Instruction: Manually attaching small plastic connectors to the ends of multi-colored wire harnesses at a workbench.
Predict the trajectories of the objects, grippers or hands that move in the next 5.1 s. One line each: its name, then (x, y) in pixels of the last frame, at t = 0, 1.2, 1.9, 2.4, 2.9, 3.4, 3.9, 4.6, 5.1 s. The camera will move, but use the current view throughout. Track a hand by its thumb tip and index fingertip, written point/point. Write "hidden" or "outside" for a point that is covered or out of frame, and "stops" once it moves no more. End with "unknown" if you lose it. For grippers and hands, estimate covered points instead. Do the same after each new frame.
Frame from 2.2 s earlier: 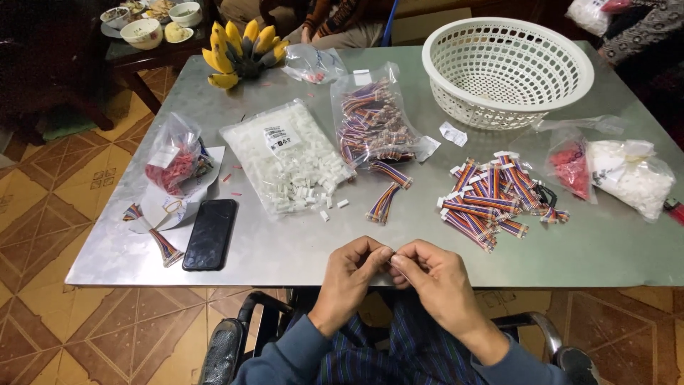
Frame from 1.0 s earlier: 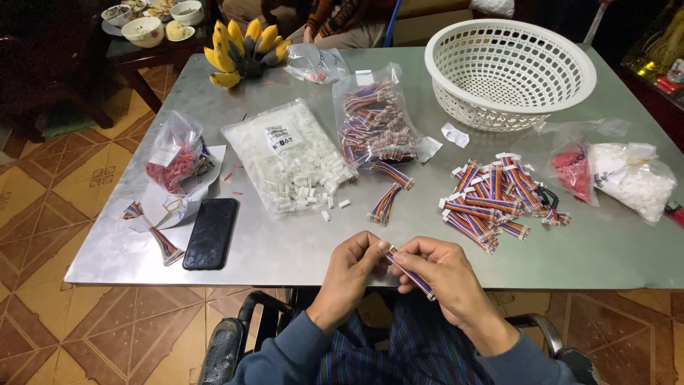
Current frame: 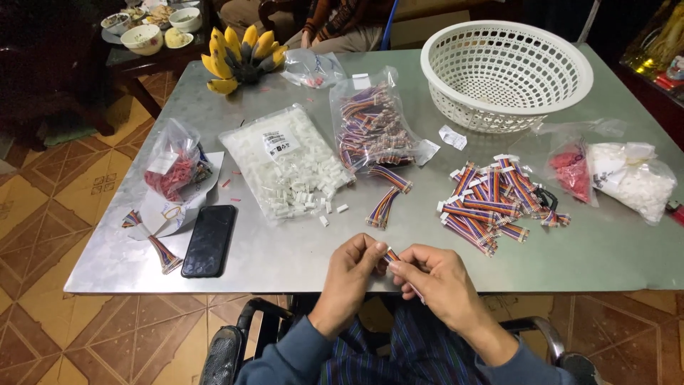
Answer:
multi-colored wire harness: (404, 272) (408, 229) (407, 240) (406, 239) (405, 246) (402, 272) (406, 288) (401, 258) (410, 241)
left hand: (385, 242)/(378, 264) (401, 243)/(392, 229) (400, 264)/(400, 231) (402, 257)/(395, 217) (403, 268)/(394, 216) (395, 265)/(394, 239) (402, 255)/(399, 260) (392, 245)/(388, 253) (354, 217)/(348, 202)
right hand: (392, 265)/(394, 276) (410, 234)/(402, 242) (397, 255)/(399, 256) (400, 251)/(395, 252) (397, 252)/(400, 257) (395, 258)/(403, 271) (394, 266)/(406, 280) (391, 261)/(389, 263) (409, 244)/(408, 251)

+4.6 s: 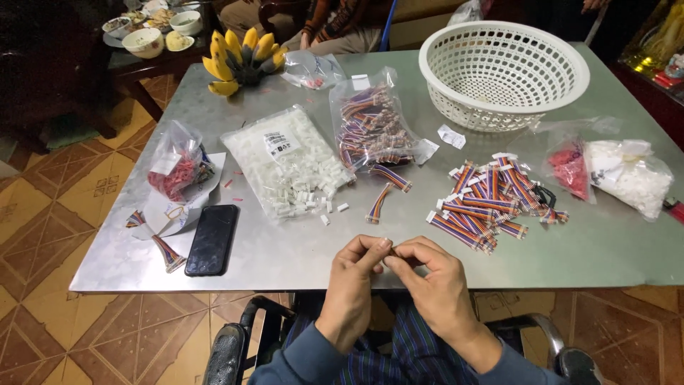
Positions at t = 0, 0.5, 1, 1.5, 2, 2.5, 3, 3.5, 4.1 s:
multi-colored wire harness: (398, 257) (406, 240) (404, 244) (403, 248) (400, 253) stops
small white plastic connector: (343, 207) (343, 208) (371, 227) (383, 240) (387, 245) stops
left hand: (388, 243)/(385, 252) (351, 217)/(345, 202) (374, 230)/(368, 228) (380, 239)/(383, 237) (384, 243)/(390, 237) stops
right hand: (388, 259)/(385, 262) (405, 243)/(404, 250) (404, 245)/(405, 255) (404, 251)/(402, 255) (399, 254)/(396, 260) (399, 254)/(398, 258) (400, 255)/(400, 269) (399, 256)/(399, 268) (401, 251)/(400, 262)

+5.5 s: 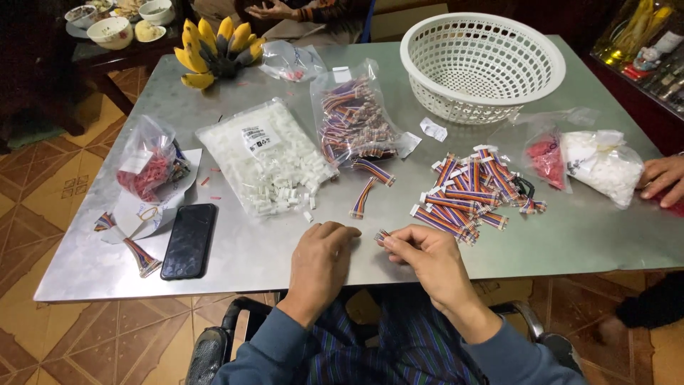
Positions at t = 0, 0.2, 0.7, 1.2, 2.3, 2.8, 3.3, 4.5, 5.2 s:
multi-colored wire harness: (389, 242) (397, 243) (393, 244) (383, 242) (387, 250) (390, 247) (392, 243) (381, 265) (386, 298)
left hand: (352, 239)/(359, 236) (354, 234)/(357, 224) (403, 267)/(402, 277) (388, 263)/(387, 277) (384, 270)/(379, 289) (391, 262)/(388, 279) (390, 264)/(391, 279) (381, 288)/(374, 306) (382, 265)/(378, 269)
right hand: (384, 240)/(382, 244) (388, 235)/(384, 233) (397, 238)/(391, 240) (383, 255)/(386, 259) (380, 264)/(383, 266) (382, 259)/(381, 257) (382, 254)/(384, 260) (375, 257)/(381, 266) (374, 276)/(389, 289)

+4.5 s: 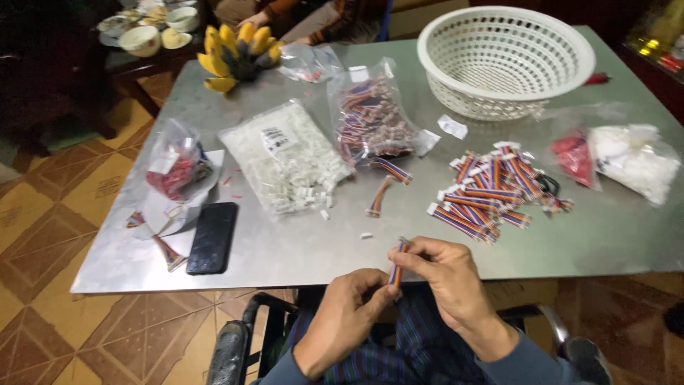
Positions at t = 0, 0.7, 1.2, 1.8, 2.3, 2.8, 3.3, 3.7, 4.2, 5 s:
multi-colored wire harness: (398, 265) (402, 298) (391, 277) (403, 246) (406, 245) (406, 248) (407, 250) stops
small white plastic connector: (366, 235) (366, 235) (366, 235) (371, 234) (376, 233) (390, 241) (393, 244) (394, 249) stops
left hand: (397, 287)/(390, 306) (398, 265)/(394, 269) (383, 260)/(381, 272) (376, 245)/(368, 223) (379, 238)/(380, 229) (387, 238)/(394, 232) (389, 240)/(398, 236) (391, 245)/(398, 241) (390, 253)/(397, 244) (386, 249)/(393, 241)
right hand: (392, 257)/(397, 266) (390, 276)/(406, 289) (385, 275)/(391, 285) (403, 247)/(402, 256) (407, 245)/(403, 254) (405, 250)/(402, 256) (407, 251)/(405, 258) (407, 253)/(407, 267) stops

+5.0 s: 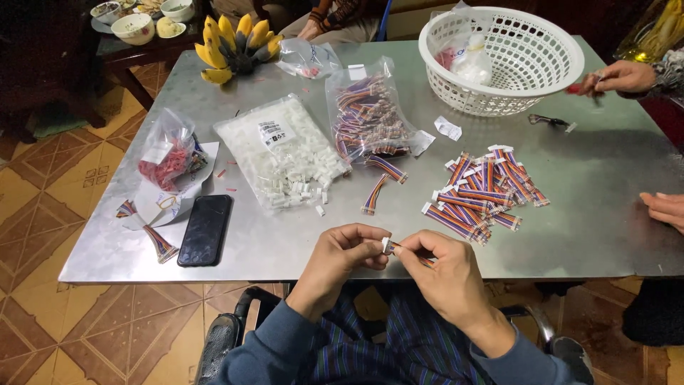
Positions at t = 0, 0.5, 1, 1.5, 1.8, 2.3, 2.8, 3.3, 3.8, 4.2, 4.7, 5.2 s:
multi-colored wire harness: (402, 250) (400, 254) (392, 248) (388, 249) (390, 250) (391, 249) (391, 250) (390, 255) (389, 254) (390, 257) (386, 247) (386, 247)
left hand: (382, 245)/(389, 237) (387, 255)/(390, 242) (381, 251)/(383, 241) (380, 249)/(383, 240) (381, 248)/(383, 241) (381, 248)/(382, 240) (379, 248)/(381, 239) (378, 238)/(381, 244) (379, 235)/(378, 252) (377, 237)/(375, 255) stops
right hand: (399, 249)/(400, 260) (394, 258)/(392, 264) (396, 251)/(390, 255) (389, 248)/(385, 255) (392, 252)/(387, 258) (387, 257)/(389, 260) (385, 255)/(384, 259) (385, 249)/(382, 252) (387, 246)/(383, 253) (386, 246)/(383, 253) (382, 249)/(388, 261) (383, 253)/(385, 265)

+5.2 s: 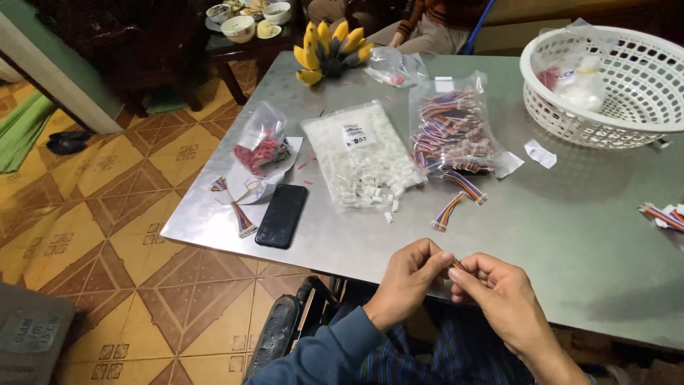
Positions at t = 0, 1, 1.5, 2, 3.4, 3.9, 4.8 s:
multi-colored wire harness: (457, 266) (467, 271) (461, 272) hidden (466, 273) (470, 276) (466, 280)
clear bag of red plastic parts: (259, 141) (241, 133) (477, 142) outside stops
left hand: (451, 253)/(442, 269) (226, 155)/(228, 159) (426, 160)/(426, 162) (525, 209)/(523, 199) (460, 259)/(452, 276) (452, 275)/(469, 269) (460, 266)/(459, 276)
right hand: (452, 272)/(452, 284) (460, 274)/(461, 289) (456, 275)/(460, 283) (470, 272)/(466, 271) (458, 277)/(460, 288) (470, 271)/(466, 280) (467, 273)/(464, 281)

